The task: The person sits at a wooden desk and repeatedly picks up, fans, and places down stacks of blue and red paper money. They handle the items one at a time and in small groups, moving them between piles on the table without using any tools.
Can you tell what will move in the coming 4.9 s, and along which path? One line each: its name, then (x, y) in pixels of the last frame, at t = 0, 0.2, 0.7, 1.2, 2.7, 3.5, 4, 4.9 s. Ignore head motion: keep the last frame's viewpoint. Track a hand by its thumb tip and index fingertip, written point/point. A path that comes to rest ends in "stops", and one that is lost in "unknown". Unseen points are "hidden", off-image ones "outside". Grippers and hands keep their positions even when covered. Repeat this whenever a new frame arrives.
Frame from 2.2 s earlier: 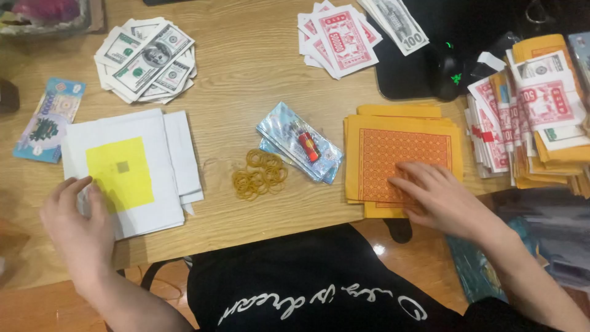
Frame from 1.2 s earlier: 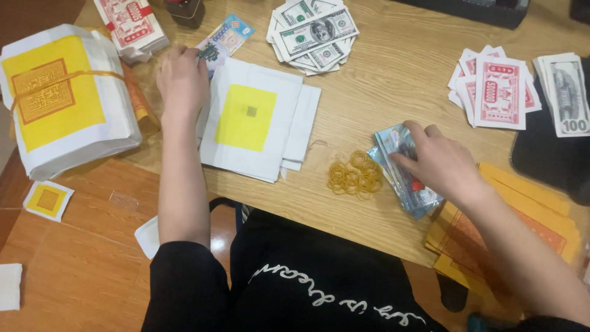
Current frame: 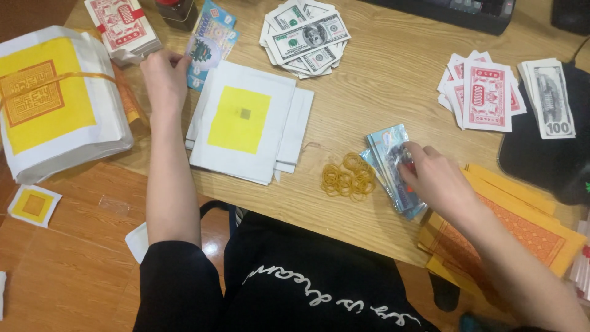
blue paper banknote: (209, 44) (210, 44) (209, 56) stops
small red lighter: (408, 170) (411, 172) (441, 154) (436, 150) (403, 175) stops
thick stack of blue paper money: (393, 164) (393, 164) (393, 164) (393, 166) (346, 152) (348, 156) (353, 167) (367, 134)
clear plastic wrapper: (393, 164) (393, 164) (393, 164) (394, 166) (349, 153) (354, 158) (360, 169) (378, 136)
left hand: (190, 57)/(188, 60) (191, 57)/(186, 58) (190, 63)/(174, 49) (377, 208)/(420, 193) (335, 178)/(326, 164) (311, 178)/(312, 160) (320, 186)/(319, 176) (320, 168)/(326, 170)
right hand: (403, 166)/(406, 147) (403, 166)/(406, 146) (433, 143)/(432, 125) (422, 149)/(428, 128) (377, 160)/(371, 144) (379, 151)/(380, 146) (384, 163)/(391, 161) (410, 131)/(408, 125)

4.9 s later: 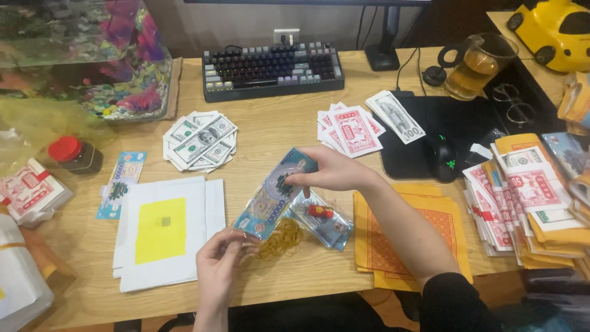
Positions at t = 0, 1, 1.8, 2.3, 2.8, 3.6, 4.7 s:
thick stack of blue paper money: (275, 194) (255, 192) (166, 249) (204, 261) (252, 247) (238, 251) (235, 238)
clear plastic wrapper: (275, 194) (251, 194) (272, 167) (267, 277) stops
small bunch of blue paper money: hidden hidden hidden hidden hidden (268, 212) (257, 231)
left hand: (240, 239)/(247, 238) (236, 229)/(226, 223) (122, 263)/(120, 252) (168, 234)/(178, 222) (229, 222)/(238, 211) (227, 227)/(234, 222) (245, 214)/(231, 207)
right hand: (287, 182)/(287, 177) (282, 164)/(281, 160) (310, 124)/(310, 110) (265, 190)/(255, 181) (248, 243)/(245, 210) (262, 196)/(273, 195) (252, 220)/(262, 211)

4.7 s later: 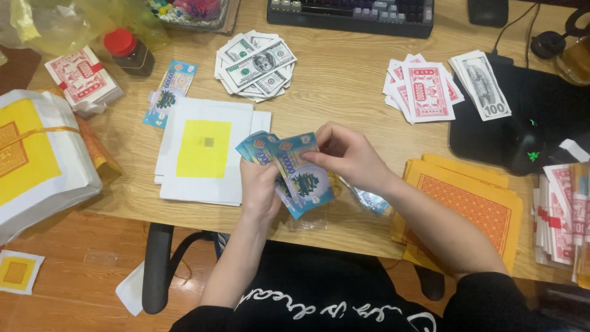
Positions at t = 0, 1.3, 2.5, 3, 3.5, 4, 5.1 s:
thick stack of blue paper money: (277, 173) (273, 164) (278, 167) (302, 181) (309, 179) (339, 192) (303, 173)
small bunch of blue paper money: (303, 172) (311, 161) (311, 145) (326, 138) (353, 129) (376, 122) (355, 76)
left hand: (292, 152)/(278, 142) (287, 151)/(285, 145) (279, 136)/(295, 129) (311, 147)/(307, 132) (312, 150)/(315, 140) (344, 164)/(345, 159) (298, 147)/(306, 141)
right hand: (301, 160)/(313, 153) (308, 146)/(310, 145) (311, 139)/(313, 128) (317, 134)/(322, 124) (348, 116)/(335, 98) (365, 125)/(353, 93) (356, 70)/(351, 65)

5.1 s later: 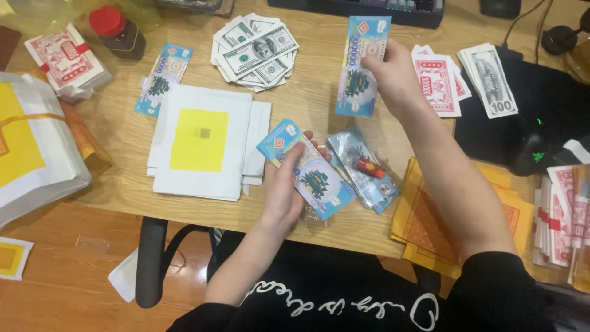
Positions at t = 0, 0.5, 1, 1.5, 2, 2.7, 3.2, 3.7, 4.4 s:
thick stack of blue paper money: (306, 170) (313, 169) (309, 168) (295, 176) (284, 182) (279, 166) (279, 168) (276, 168) (307, 177)
small bunch of blue paper money: (362, 66) (346, 67) (350, 73) stops
small bunch of blue paper money: hidden hidden hidden (321, 141) (325, 163) (321, 160) (319, 146) (317, 151) (360, 111)
left hand: (302, 142)/(310, 136) (313, 146)/(310, 140) (313, 145)/(304, 131) (285, 156)/(292, 145) (284, 155)/(277, 140) (298, 146)/(297, 136) (296, 145)/(290, 131) (292, 144)/(284, 131) (320, 159)/(311, 144)
right hand: (365, 61)/(359, 55) (344, 64)/(356, 37) (345, 67)/(335, 58) (310, 133)/(314, 127) (310, 167)/(310, 158) (308, 154)/(307, 145) (303, 140)/(303, 129) (303, 139)/(304, 134) (353, 108)/(320, 109)

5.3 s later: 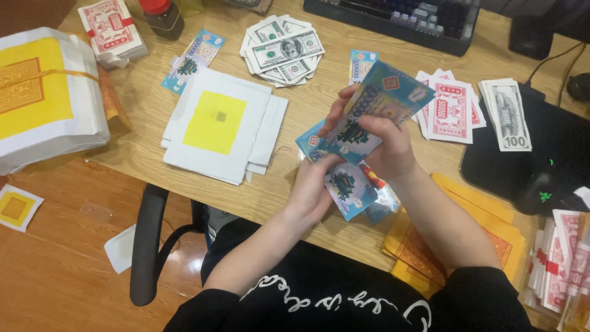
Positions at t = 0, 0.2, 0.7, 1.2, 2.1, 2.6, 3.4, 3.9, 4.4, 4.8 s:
thick stack of blue paper money: (336, 172) (336, 169) (304, 151) (281, 135) (296, 145) (309, 152) (284, 148) (285, 149) (291, 147) (282, 147)
small bunch of blue paper money: (373, 113) (387, 112) (368, 95) (366, 56) (362, 78) (368, 77) stops
small bunch of blue paper money: hidden hidden hidden hidden hidden hidden (335, 148) (327, 141) (341, 110) (316, 136)
left hand: (347, 158)/(339, 145) (346, 158)/(339, 145) (326, 136)/(313, 127) (286, 116)/(286, 104) (294, 122)/(305, 113) (308, 125)/(316, 121) (305, 132)/(296, 116) (306, 138)/(298, 115) (293, 124)/(292, 108) (304, 132)/(292, 114)
right hand: (361, 120)/(341, 92) (369, 121)/(349, 92) (371, 88)/(348, 65) (406, 61)/(404, 61) (397, 83)/(393, 90) (313, 147)/(311, 117) (324, 141)/(326, 134) (315, 140)/(318, 106) (341, 103)/(345, 87) (313, 146)/(310, 120)

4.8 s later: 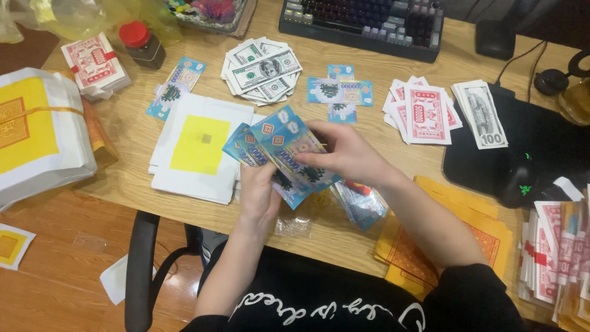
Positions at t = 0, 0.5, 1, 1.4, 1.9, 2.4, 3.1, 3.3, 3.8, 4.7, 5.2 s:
thick stack of blue paper money: (265, 163) (264, 160) (270, 163) (276, 165) (283, 168) (290, 170) (294, 174) (309, 176) (326, 178) (272, 124) (257, 134)
small bunch of blue paper money: (296, 150) (307, 152) (306, 150) (310, 140) (314, 142) (326, 128) (352, 110) (372, 108) (359, 127) (324, 122) (330, 80)
left hand: (285, 147)/(273, 130) (278, 138)/(269, 123) (283, 144)/(280, 126) (283, 137)/(288, 124) (283, 144)/(294, 133) (288, 143)/(298, 136) (299, 151)/(300, 145) (321, 161)/(318, 155) (333, 159)/(327, 145) (324, 138)/(315, 122) (256, 112)/(256, 101)
right hand: (294, 160)/(289, 135) (302, 153)/(304, 149) (298, 151)/(296, 140) (297, 141)/(302, 124) (302, 140)/(302, 119) (323, 120)/(325, 105) (339, 122)/(327, 108) (352, 119)/(341, 94) (338, 147)/(318, 115) (318, 147)/(306, 132) (358, 79)/(355, 82)

